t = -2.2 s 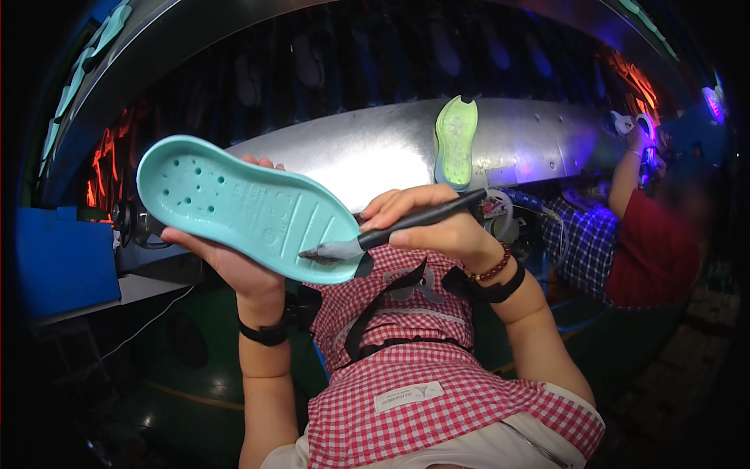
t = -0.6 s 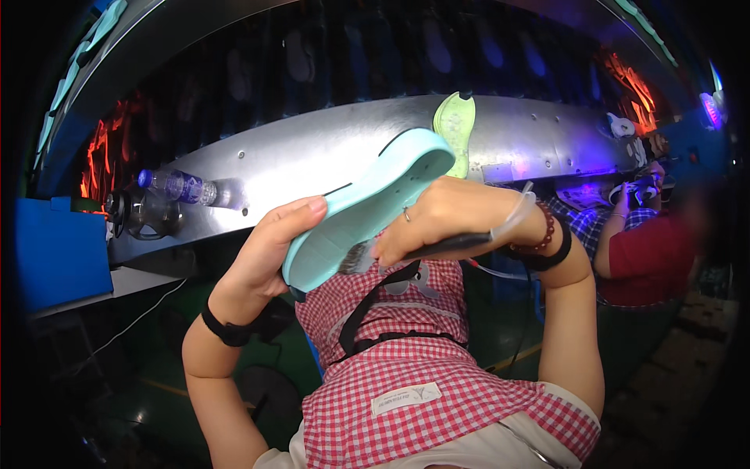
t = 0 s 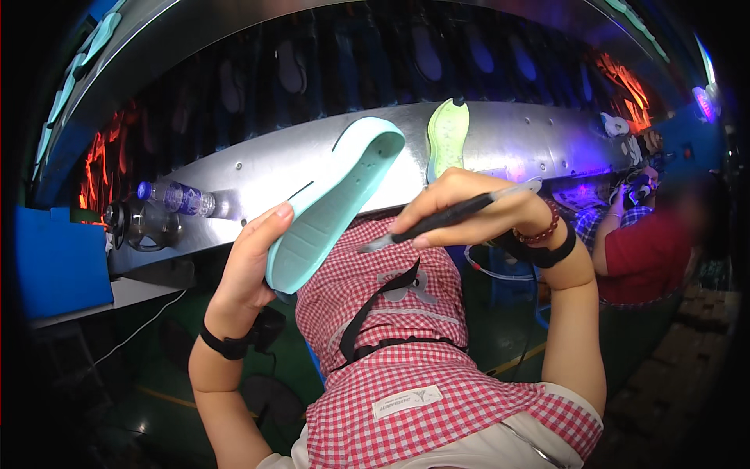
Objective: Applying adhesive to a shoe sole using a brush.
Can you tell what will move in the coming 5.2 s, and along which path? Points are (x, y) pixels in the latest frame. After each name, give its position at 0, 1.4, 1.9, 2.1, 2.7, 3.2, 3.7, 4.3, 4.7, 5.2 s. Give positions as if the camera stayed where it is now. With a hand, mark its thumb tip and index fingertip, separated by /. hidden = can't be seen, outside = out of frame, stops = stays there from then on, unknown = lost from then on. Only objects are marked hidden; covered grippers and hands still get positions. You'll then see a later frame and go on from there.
turquoise shoe sole: (334, 205) (316, 187) (193, 91) outside outside stops
turquoise shoe sole: hidden hidden hidden hidden outside outside (279, 192) (338, 223) (304, 217) (295, 214)
black-handled glue brush with tube: (428, 223) (371, 155) (466, 170) (459, 180) (454, 185) (471, 161) (430, 164) (348, 170) (379, 231) (365, 231)
left hand: (289, 205)/(315, 202) (283, 198)/(315, 184) (137, 149)/(192, 105) unknown
right hand: (422, 245)/(401, 235) (354, 157)/(351, 144) (492, 168)/(476, 155) (479, 176)/(464, 167) (455, 188)/(454, 174) (458, 169)/(471, 150) (427, 169)/(424, 150) (331, 181)/(324, 169) (368, 251)/(353, 237) (357, 256)/(339, 239)

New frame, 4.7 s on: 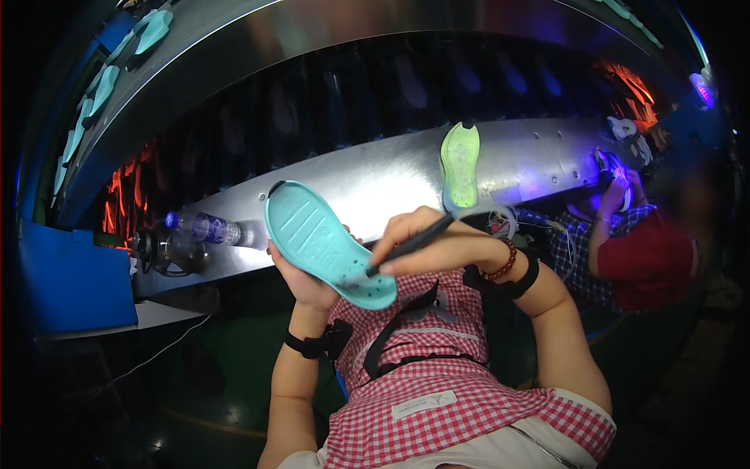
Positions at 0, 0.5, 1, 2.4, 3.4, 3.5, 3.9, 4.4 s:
turquoise shoe sole: (327, 244) (319, 241) (275, 240) (364, 257) (302, 254) (305, 257) (290, 251) (308, 225)
black-handled glue brush with tube: (398, 252) (385, 253) (402, 242) (419, 267) (393, 302) (404, 290) (396, 255) (382, 260)
left hand: (269, 241)/(321, 212) (259, 245)/(309, 204) (211, 262)/(251, 195) (302, 253)/(341, 247) (238, 259)/(278, 214) (237, 258)/(283, 212) (215, 265)/(258, 207) (255, 270)/(293, 223)
right hand: (389, 271)/(375, 259) (378, 276)/(361, 261) (391, 260)/(376, 241) (424, 286)/(401, 277) (384, 308)/(373, 303) (395, 305)/(380, 296) (385, 276)/(370, 257) (380, 260)/(366, 252)

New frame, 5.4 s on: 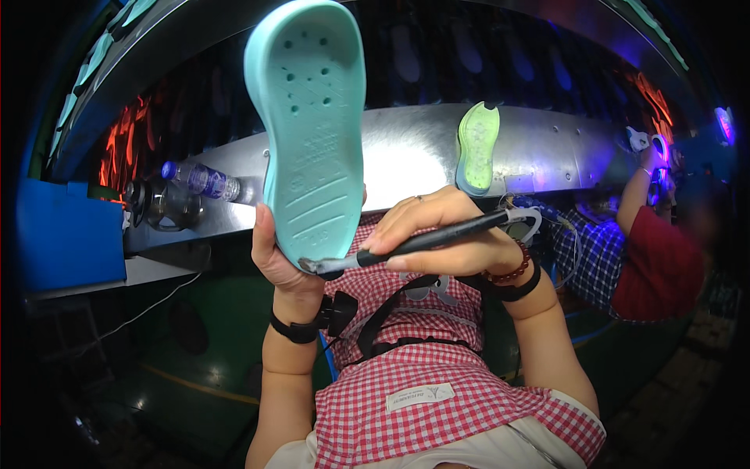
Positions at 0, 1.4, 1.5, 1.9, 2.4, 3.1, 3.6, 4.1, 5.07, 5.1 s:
turquoise shoe sole: (311, 138) (363, 215) (362, 208) (370, 200) (364, 194) (347, 199) (329, 179) (350, 185) stops
black-handled glue brush with tube: (404, 245) (460, 221) (445, 224) (407, 202) (399, 190) (418, 160) (394, 262) (391, 249) (412, 181) (413, 177)
left hand: (244, 203)/(291, 159) (328, 209)/(350, 195) (326, 209)/(350, 196) (343, 207)/(361, 190) (344, 206)/(357, 185) (326, 214)/(333, 188) (286, 194)/(323, 179) (307, 194)/(343, 185) (315, 198)/(352, 189) (314, 198)/(352, 189)
right hand: (394, 262)/(375, 245) (451, 239)/(431, 228) (443, 242)/(418, 229) (389, 213)/(380, 210) (380, 197)/(377, 199) (398, 160)/(393, 162) (398, 267)/(379, 252) (398, 265)/(381, 247) (406, 184)/(394, 172) (405, 183)/(392, 170)

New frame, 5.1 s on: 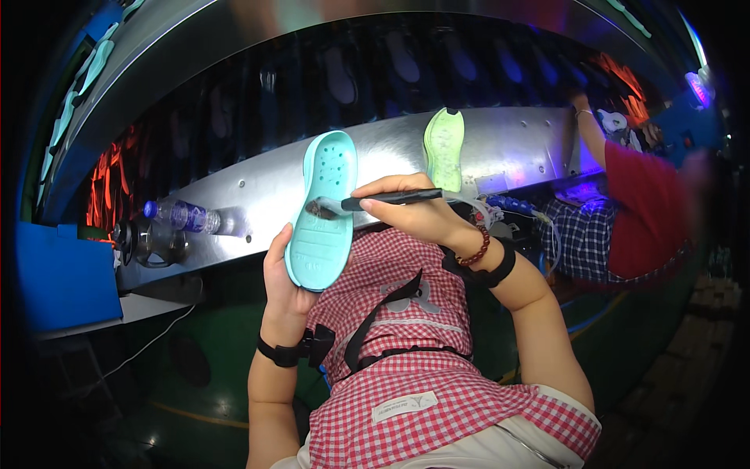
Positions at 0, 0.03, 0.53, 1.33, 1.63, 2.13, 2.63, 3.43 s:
turquoise shoe sole: (322, 211) (322, 210) (312, 206) (134, 23) stops
turquoise shoe sole: hidden hidden hidden outside outside outside (314, 203) (349, 229)
black-handled glue brush with tube: (375, 200) (376, 196) (362, 247) (469, 176) (456, 189) (455, 188) (444, 189) (369, 177)
left hand: (287, 226)/(321, 213) (286, 226)/(321, 213) (271, 224)/(302, 208) outside outside outside (266, 196)/(321, 188) (293, 215)/(345, 196)
right hand: (370, 204)/(357, 193) (368, 203)/(356, 192) (362, 254)/(344, 242) (474, 184)/(464, 163) (458, 194)/(452, 179) (459, 192)/(455, 180) (450, 193)/(441, 177) (363, 178)/(355, 171)

